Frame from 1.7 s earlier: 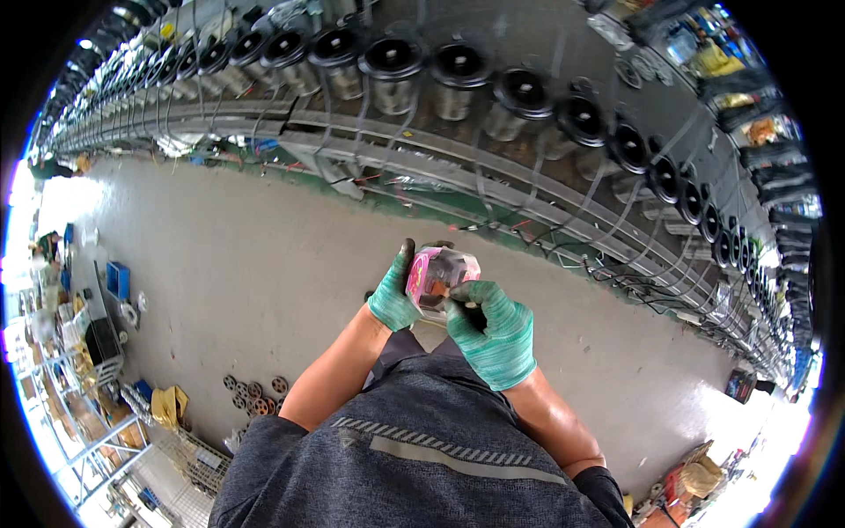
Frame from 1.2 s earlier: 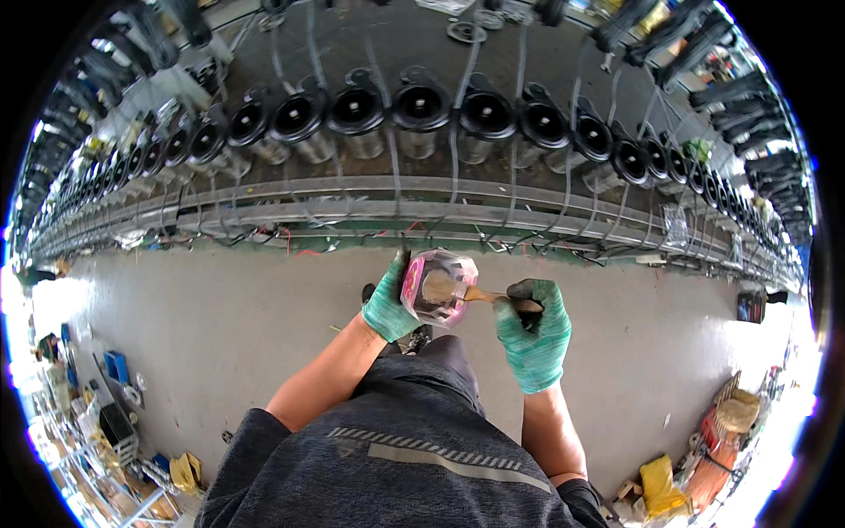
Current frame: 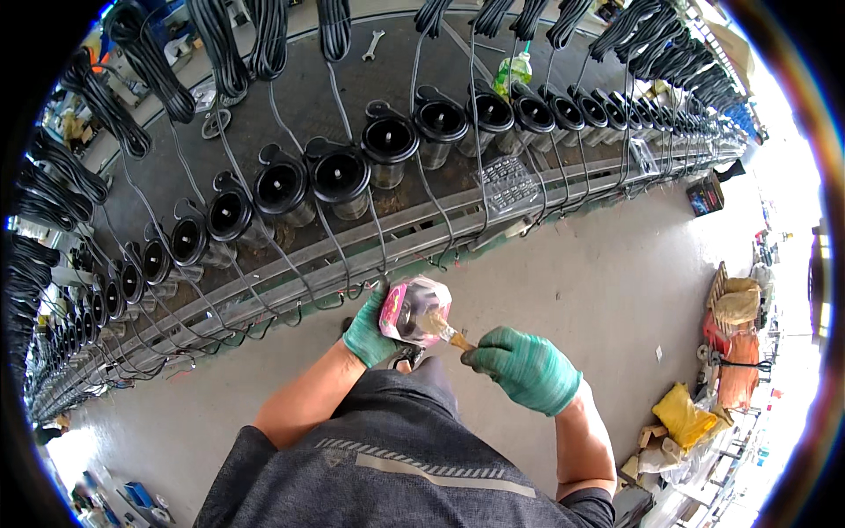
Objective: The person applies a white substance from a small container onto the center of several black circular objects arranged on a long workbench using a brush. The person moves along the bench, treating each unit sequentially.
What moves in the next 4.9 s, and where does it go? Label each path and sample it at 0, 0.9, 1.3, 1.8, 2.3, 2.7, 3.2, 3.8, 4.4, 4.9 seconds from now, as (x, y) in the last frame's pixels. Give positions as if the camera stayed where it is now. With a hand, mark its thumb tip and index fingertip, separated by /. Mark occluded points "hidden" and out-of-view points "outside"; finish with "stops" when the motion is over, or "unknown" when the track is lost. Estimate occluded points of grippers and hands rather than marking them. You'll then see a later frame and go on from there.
clear plastic container with pink label: (415, 312) (465, 229) (469, 219) (483, 232) (481, 237) (463, 235) (442, 232) stops
wooden-handled paintbrush: (454, 338) (505, 230) (518, 208) (533, 226) (540, 225) (529, 217) (514, 238) (519, 226) stops
left hand: (378, 278)/(424, 284) (429, 196)/(466, 207) (426, 187)/(466, 192) (438, 204)/(477, 204) (440, 211)/(478, 211) (423, 207)/(462, 207) (398, 213)/(438, 208) (390, 215)/(429, 210) (394, 212)/(434, 208) (394, 211)/(436, 206)
right hand: (492, 371)/(469, 360) (532, 248)/(526, 230) (543, 201)/(535, 204) (558, 208)/(549, 215) (560, 238)/(556, 226) (556, 231)/(545, 213) (563, 258)/(535, 249) (555, 242)/(539, 226) (556, 214)/(540, 215) (553, 205)/(535, 216)

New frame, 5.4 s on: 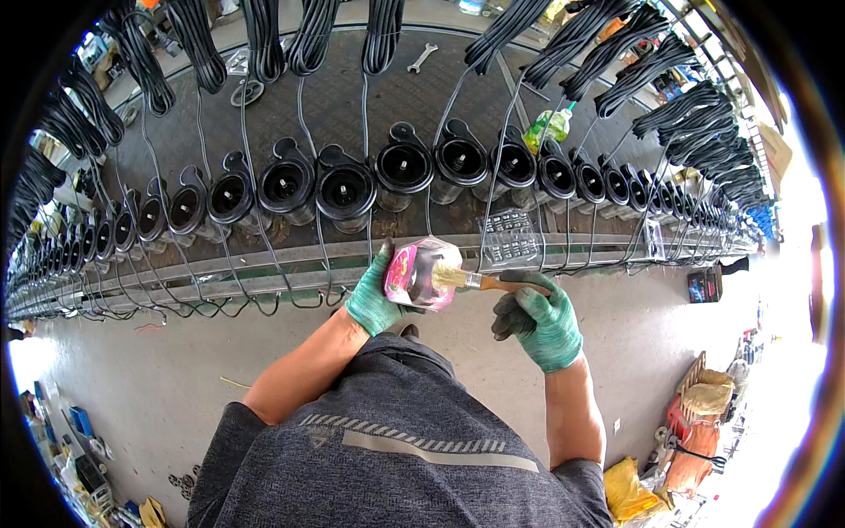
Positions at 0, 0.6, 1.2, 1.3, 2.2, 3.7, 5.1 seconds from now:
clear plastic container with pink label: (422, 273) (409, 268) (322, 252) (305, 258) (291, 273) (229, 307) (205, 320)
wooden-handled paintbrush: (487, 282) (471, 280) (448, 179) (441, 170) (400, 165) (350, 193) (296, 183)
left hand: (384, 240)/(427, 245) (368, 237)/(411, 241) (282, 233)/(317, 227) (266, 239)/(300, 231) (248, 258)/(283, 248) (193, 305)/(221, 286) (175, 324)/(196, 301)
right hand: (528, 289)/(506, 279) (515, 272)/(491, 276) (478, 170)/(470, 177) (464, 158)/(464, 164) (399, 169)/(400, 168) (361, 192)/(360, 193) (298, 184)/(301, 178)

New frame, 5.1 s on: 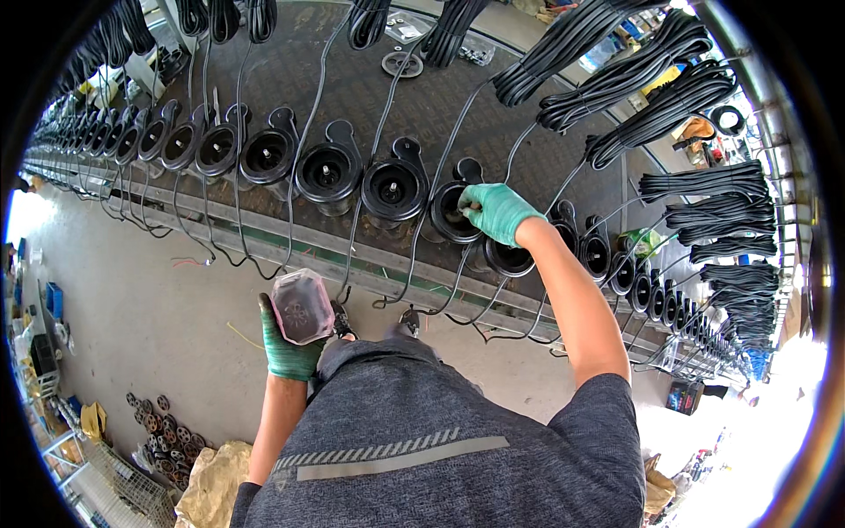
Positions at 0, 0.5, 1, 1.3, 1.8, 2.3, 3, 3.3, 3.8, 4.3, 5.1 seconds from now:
clear plastic container with pink label: (302, 306) (269, 300) (255, 303) (255, 297) (243, 282) (212, 285) (181, 285) (168, 284) (158, 273) (156, 246) (142, 254)
wooden-handled paintbrush: (463, 210) (433, 184) (394, 184) (400, 187) (381, 150) (330, 164) (333, 150) (289, 150) (272, 154) (275, 141) (223, 145)
left hand: (260, 297)/(296, 279) (228, 286)/(261, 271) (213, 292)/(247, 275) (211, 289)/(245, 270) (210, 274)/(234, 257) (176, 277)/(205, 259) (150, 278)/(175, 260) (139, 277)/(163, 260) (131, 265)/(154, 248) (130, 238)/(152, 222) (117, 247)/(138, 231)
right hand: (469, 214)/(468, 206) (442, 179)/(440, 178) (386, 171)/(394, 181) (405, 191)/(403, 186) (393, 149)/(391, 144) (322, 152)/(333, 160) (340, 148)/(339, 142) (292, 145)/(297, 143) (267, 148)/(275, 149) (282, 145)/(277, 141) (215, 137)/(228, 141)

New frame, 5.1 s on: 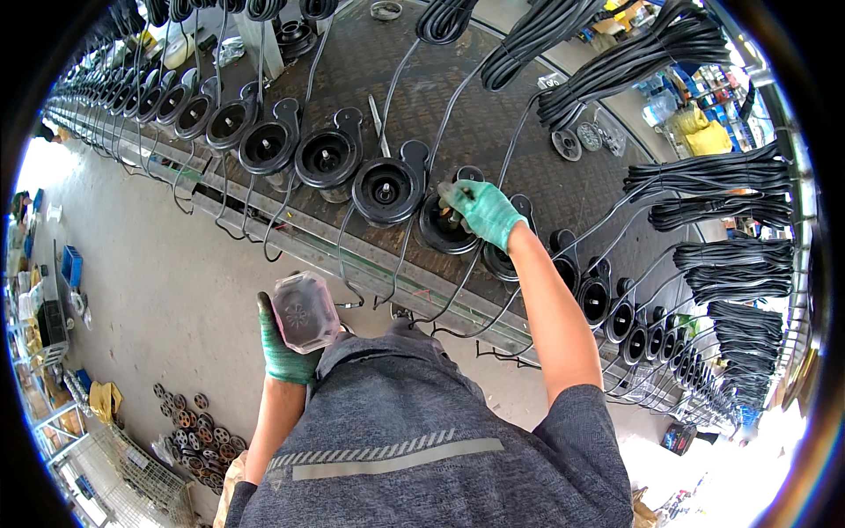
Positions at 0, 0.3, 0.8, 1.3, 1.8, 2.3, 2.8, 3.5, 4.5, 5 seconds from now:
clear plastic container with pink label: (306, 312) (299, 313) (293, 308) (261, 305) (232, 302) (215, 278) (218, 261) (201, 245) (186, 247) (179, 247)
wooden-handled paintbrush: (449, 210) (459, 219) (474, 189) (396, 177) (401, 192) (388, 145) (342, 148) (333, 162) (284, 137) (274, 149)
left hand: (258, 296)/(296, 278) (251, 298)/(290, 280) (244, 291)/(282, 273) (217, 291)/(252, 274) (194, 284)/(224, 269) (179, 262)/(211, 247) (183, 247)/(210, 231) (168, 228)/(200, 216) (155, 235)/(183, 222) (150, 236)/(177, 223)
right hand: (445, 199)/(450, 204) (464, 226)/(462, 221) (487, 193)/(480, 188) (391, 172)/(395, 175) (408, 194)/(405, 188) (400, 156)/(400, 147) (337, 146)/(342, 147) (346, 166)/(343, 160) (282, 135)/(287, 136) (273, 151)/(283, 145)

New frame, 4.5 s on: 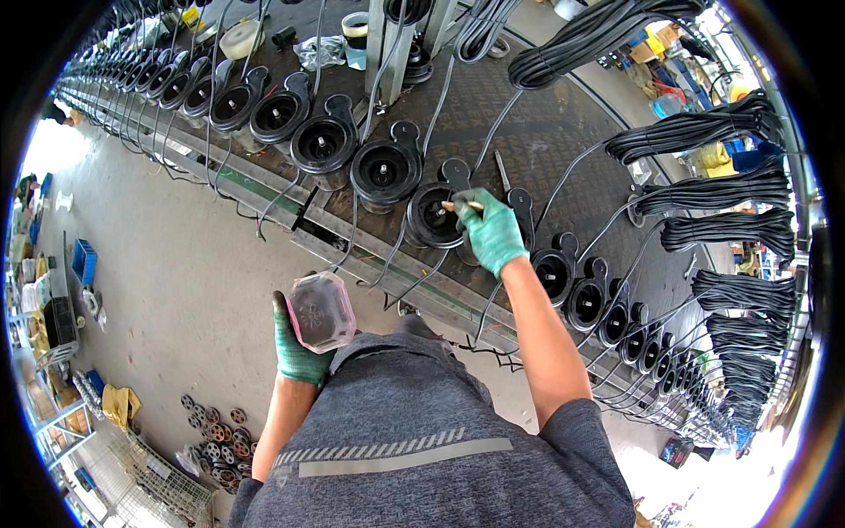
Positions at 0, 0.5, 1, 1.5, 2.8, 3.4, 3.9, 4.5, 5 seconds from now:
clear plastic container with pink label: (322, 312) (307, 308) (276, 296) (259, 283) (252, 247) (246, 221) (267, 210) (262, 207) (260, 188)
wooden-handled paintbrush: (456, 206) (440, 215) (449, 211) (421, 181) (394, 174) (433, 164) (260, 184) (254, 189) (270, 185)
left hand: (273, 294)/(311, 279) (259, 291)/(297, 277) (233, 275)/(271, 265) (217, 259)/(256, 251) (215, 220)/(251, 214) (213, 190)/(250, 189) (223, 175)/(268, 176) (221, 174)/(268, 175) (221, 169)/(264, 164)
right hand: (457, 205)/(456, 204) (445, 221)/(449, 212) (464, 220)/(458, 211) (431, 191)/(437, 182) (414, 181)/(401, 173) (464, 179)/(466, 163) (272, 201)/(273, 175) (264, 204)/(260, 180) (285, 201)/(279, 178)

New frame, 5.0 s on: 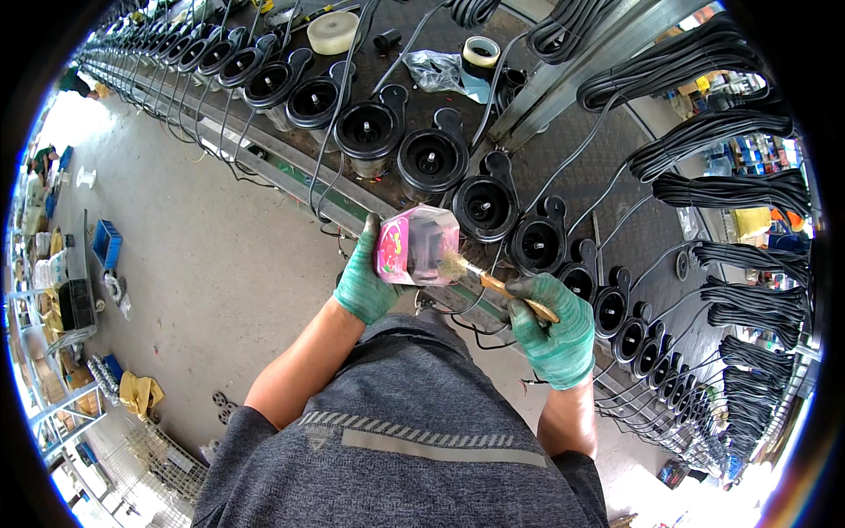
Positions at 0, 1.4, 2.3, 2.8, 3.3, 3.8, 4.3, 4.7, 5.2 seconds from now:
clear plastic container with pink label: (417, 246) (424, 181) (358, 225) (296, 230) (258, 240) (255, 236) (262, 225) (241, 208) (228, 214)
wooden-handled paintbrush: (494, 284) (517, 226) (501, 193) (491, 211) (458, 165) (435, 155) (435, 164) (435, 119) (380, 123)
left hand: (367, 213)/(418, 216) (374, 156)/(418, 161) (308, 206)/(351, 197) (253, 217)/(293, 204) (218, 223)/(257, 211) (212, 221)/(252, 207) (218, 206)/(258, 194) (203, 190)/(240, 178) (191, 201)/(228, 187)
right hand: (512, 306)/(514, 285) (541, 245)/(539, 232) (505, 178)/(504, 184) (495, 216)/(494, 208) (474, 169)/(471, 164) (428, 141)/(438, 149) (443, 165)/(441, 157) (442, 126)/(445, 118) (378, 106)/(383, 119)

